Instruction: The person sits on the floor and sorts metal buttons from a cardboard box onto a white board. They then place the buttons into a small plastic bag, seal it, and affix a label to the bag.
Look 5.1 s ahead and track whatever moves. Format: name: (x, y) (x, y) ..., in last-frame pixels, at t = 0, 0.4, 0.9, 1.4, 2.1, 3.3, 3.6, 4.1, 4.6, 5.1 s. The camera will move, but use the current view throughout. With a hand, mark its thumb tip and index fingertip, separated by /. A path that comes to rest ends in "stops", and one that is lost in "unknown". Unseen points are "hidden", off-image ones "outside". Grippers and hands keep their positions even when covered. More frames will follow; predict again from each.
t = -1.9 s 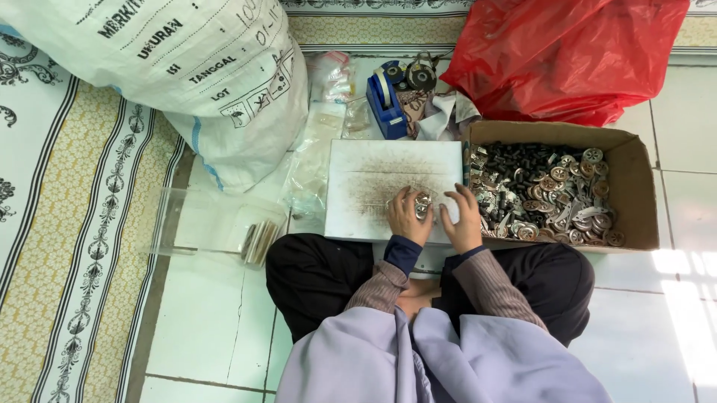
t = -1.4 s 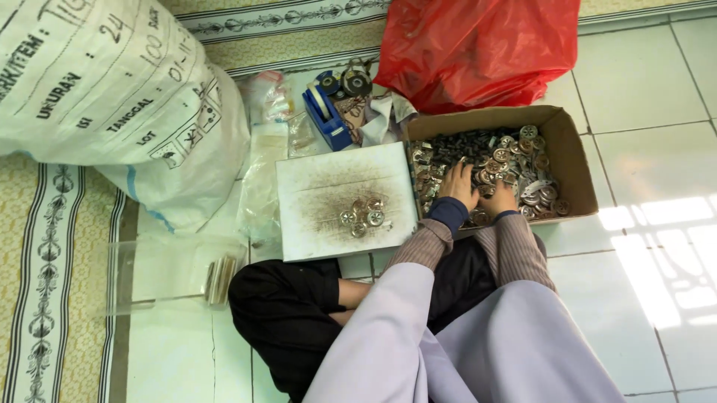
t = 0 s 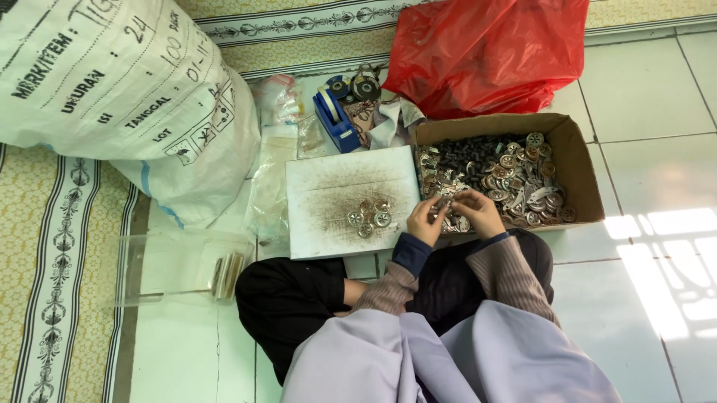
silver metal button: (443, 203) (369, 232) hidden hidden hidden hidden hidden hidden hidden hidden
bronze metal button: hidden hidden hidden hidden hidden (384, 237) (374, 237) (381, 223) stops
left hand: (447, 208)/(441, 197) (370, 236)/(365, 230) (384, 224)/(377, 217) (485, 205)/(484, 190) (476, 201)/(472, 188) (383, 238)/(377, 232) (379, 237)/(371, 231) (474, 194)/(473, 181) (465, 205)/(469, 198) (475, 186)/(472, 185)
right hand: (449, 204)/(452, 193) (372, 238)/(375, 230) (417, 209)/(421, 200) (500, 192)/(508, 185) (488, 192)/(490, 192) (390, 240)/(393, 235) (393, 236)/(393, 221) (480, 190)/(488, 183) (476, 206)/(477, 198) (481, 188)/(482, 184)

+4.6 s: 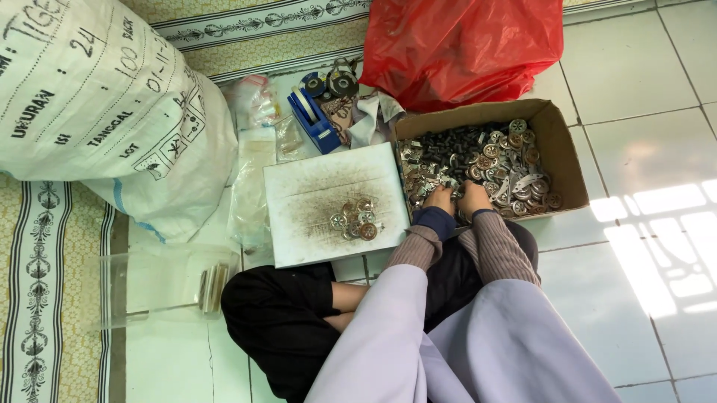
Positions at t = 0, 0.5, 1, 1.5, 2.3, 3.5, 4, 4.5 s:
round metal button: hidden (456, 183) (392, 214) (367, 212) (364, 202) stops
silver metal button: hidden hidden hidden hidden hidden (449, 173) (448, 171) (403, 197)
left hand: (449, 199)/(453, 192) (456, 181)/(453, 180) (389, 211)/(386, 212) (361, 213)/(356, 208) (439, 198)/(441, 188) (441, 174)/(440, 168) (443, 172)/(441, 173) (400, 198)/(397, 201)
right hand: (460, 199)/(461, 190) (462, 183)/(463, 178) (395, 214)/(398, 206) (370, 212)/(370, 201) (444, 197)/(450, 186) (455, 173)/(459, 169) (453, 166)/(454, 163) (408, 196)/(409, 193)

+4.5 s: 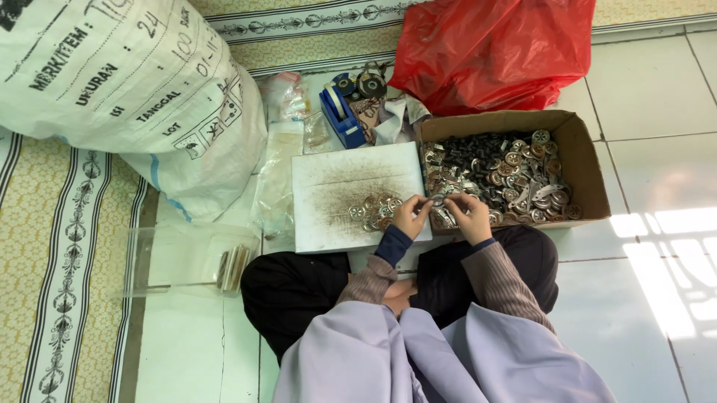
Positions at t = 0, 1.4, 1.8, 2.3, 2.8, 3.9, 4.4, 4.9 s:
round metal button: (394, 204) hidden hidden (378, 195) (369, 175) stops
left hand: (435, 201)/(431, 204) (372, 227)/(366, 203) (371, 226)/(365, 203) (373, 226)/(364, 202) (364, 213)/(362, 197) (365, 212)/(352, 189) (367, 211)/(365, 198) (364, 211)/(362, 195)
right hand: (444, 200)/(445, 197) (367, 210)/(367, 191) (365, 218)/(369, 194) (375, 211)/(375, 192) (377, 203)/(369, 189) (378, 205)/(385, 183) (372, 210)/(367, 195) (371, 212)/(366, 193)

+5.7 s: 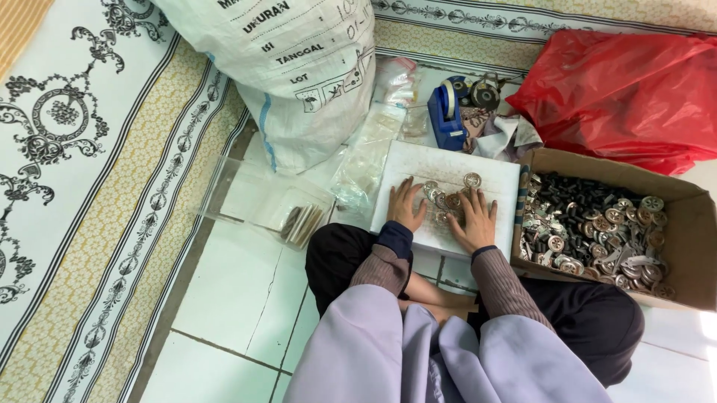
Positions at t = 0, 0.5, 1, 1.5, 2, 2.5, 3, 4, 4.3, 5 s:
small clear plastic bag: hidden (365, 170) (362, 167) (422, 201) (429, 206) (455, 212) (449, 217) (445, 206) (410, 154) (420, 183)
left hand: (426, 199)/(423, 183) (368, 197)/(357, 176) (367, 177)/(369, 165) (431, 223)/(442, 206) (442, 231)/(442, 214) (405, 203)/(392, 185) (400, 200)/(376, 185) (386, 189)/(386, 185) (393, 195)/(387, 197) (426, 214)/(423, 223)
right hand: (446, 214)/(457, 191) (392, 195)/(395, 182) (397, 200)/(403, 184) (435, 222)/(434, 192) (439, 211)/(438, 202) (456, 209)/(453, 212) (475, 210)/(477, 208) (513, 210)/(498, 206) (508, 210)/(495, 203) (431, 221)/(431, 210)

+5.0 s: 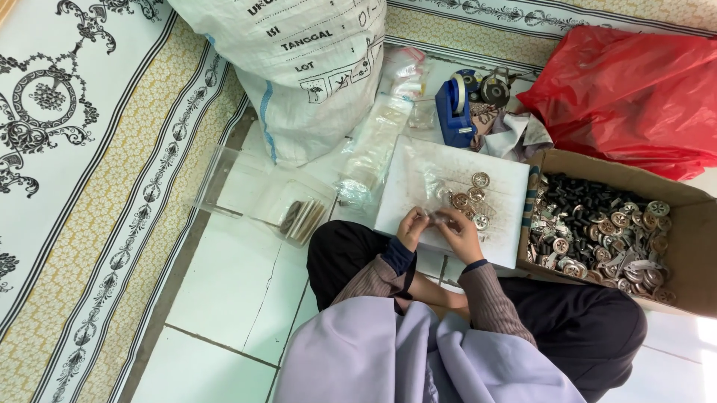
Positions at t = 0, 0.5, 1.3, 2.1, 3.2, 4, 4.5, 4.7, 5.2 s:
small clear plastic bag: (425, 181) (416, 193) (419, 190) (395, 199) (380, 213) (373, 209) (375, 196) (379, 204) (399, 215)
round metal button: (445, 217) (441, 215) (411, 211) (400, 212) (361, 212) (362, 212) hidden hidden hidden
round metal button: hidden hidden hidden hidden (434, 208) (443, 207) (449, 211) (451, 210) (431, 212)
left hand: (430, 213)/(426, 222) (408, 210)/(411, 209) (418, 208)/(412, 205) (406, 204)/(405, 203) (416, 212)/(413, 216) (396, 193)/(395, 196) (389, 180)/(384, 182) (409, 210)/(407, 214) (423, 218)/(420, 222)
right hand: (435, 221)/(435, 209) (436, 215)/(426, 211) (448, 219)/(456, 196) (451, 199)/(448, 187) (438, 211)/(445, 194) (444, 212)/(438, 198) (443, 214)/(450, 195) (445, 210)/(456, 198) (433, 211)/(432, 203)

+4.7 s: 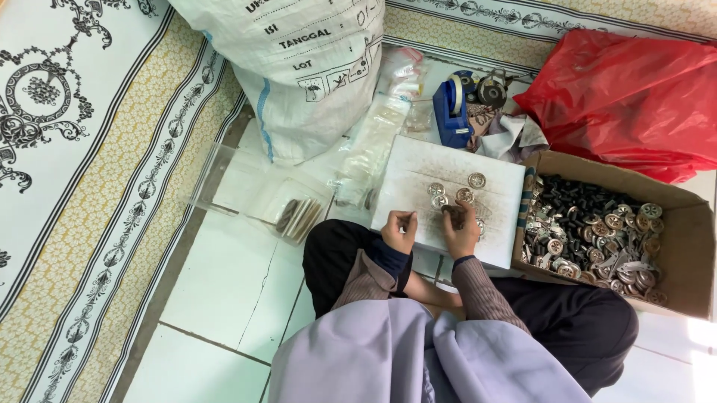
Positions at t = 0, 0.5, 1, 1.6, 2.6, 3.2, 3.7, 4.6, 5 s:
small clear plastic bag: (381, 206) (400, 217) (378, 208) (395, 207) (409, 191) (383, 188) (412, 197) (398, 183) (432, 210)
silver metal button: (479, 227) (479, 227) (479, 227) (479, 227) (479, 227) (479, 227) (479, 227) (464, 221) (471, 224)
silver metal button: (436, 189) (436, 189) (436, 189) (436, 189) (436, 189) (434, 210) hidden hidden hidden
round metal button: (453, 213) (432, 215) hidden hidden hidden hidden hidden hidden hidden
silver metal button: (439, 201) (439, 201) (441, 204) (463, 211) (451, 194) hidden hidden hidden hidden
left hand: (411, 213)/(409, 217) (425, 221)/(421, 224) (392, 204)/(393, 206) (419, 201)/(416, 202) (412, 175)/(407, 174) (380, 156)/(380, 158) (422, 181)/(419, 178) (402, 164)/(400, 165) (417, 200)/(415, 198)
right hand: (446, 212)/(457, 200) (435, 214)/(434, 205) (435, 212)/(434, 197) (458, 205)/(462, 201) (447, 194)/(448, 180) (431, 220)/(432, 210) (439, 193)/(436, 187) (465, 234)/(464, 211) (474, 227)/(478, 206)

